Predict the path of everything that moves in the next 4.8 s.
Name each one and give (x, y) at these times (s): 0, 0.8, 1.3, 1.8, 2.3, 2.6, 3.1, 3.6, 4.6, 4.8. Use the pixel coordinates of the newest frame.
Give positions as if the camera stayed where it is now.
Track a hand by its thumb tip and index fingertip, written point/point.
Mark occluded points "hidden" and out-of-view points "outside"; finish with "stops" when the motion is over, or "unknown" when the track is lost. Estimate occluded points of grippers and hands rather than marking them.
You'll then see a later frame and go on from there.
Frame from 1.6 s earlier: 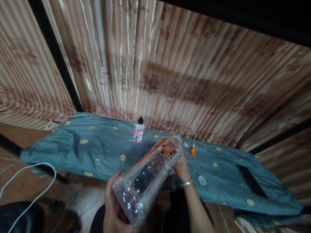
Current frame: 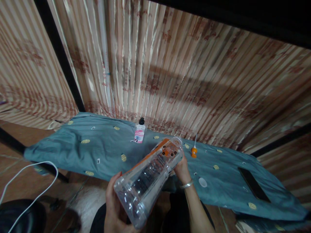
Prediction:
left hand: (137, 193)/(120, 175) (122, 185)/(116, 175) (128, 188)/(118, 176) (138, 194)/(120, 175) (131, 190)/(117, 175) (135, 192)/(119, 175) (147, 199)/(120, 174) (152, 201)/(120, 174) stops

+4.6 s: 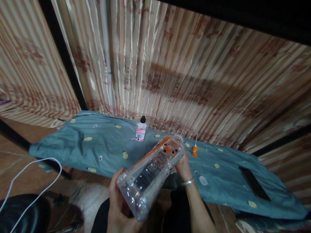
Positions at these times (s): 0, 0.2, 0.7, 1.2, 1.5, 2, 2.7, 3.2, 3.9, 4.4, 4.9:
left hand: (154, 196)/(123, 170) (152, 196)/(123, 171) (151, 195)/(123, 170) (147, 192)/(123, 170) (146, 191)/(123, 171) (154, 196)/(123, 171) (150, 194)/(122, 171) (154, 196)/(123, 171) (152, 195)/(124, 171) (140, 185)/(123, 172) (149, 191)/(122, 172)

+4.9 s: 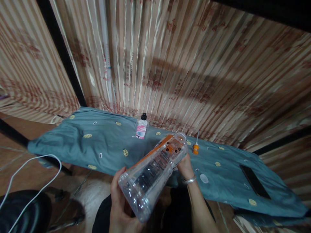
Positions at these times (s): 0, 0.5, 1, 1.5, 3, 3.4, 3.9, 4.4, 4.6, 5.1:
left hand: (150, 191)/(123, 170) (148, 189)/(124, 170) (140, 185)/(124, 170) (138, 183)/(124, 171) (137, 184)/(124, 170) (157, 196)/(124, 170) (151, 193)/(124, 170) (146, 189)/(124, 171) (152, 192)/(125, 170) (146, 190)/(124, 170)

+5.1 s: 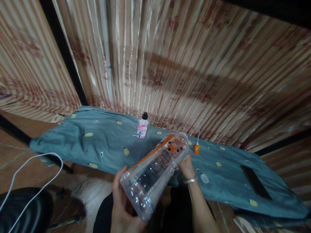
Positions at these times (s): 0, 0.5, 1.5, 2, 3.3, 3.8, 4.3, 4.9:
left hand: (148, 189)/(125, 169) (147, 189)/(125, 170) (142, 186)/(126, 169) (148, 189)/(126, 169) (155, 193)/(125, 169) (151, 192)/(126, 170) (155, 194)/(126, 169) (149, 189)/(125, 169)

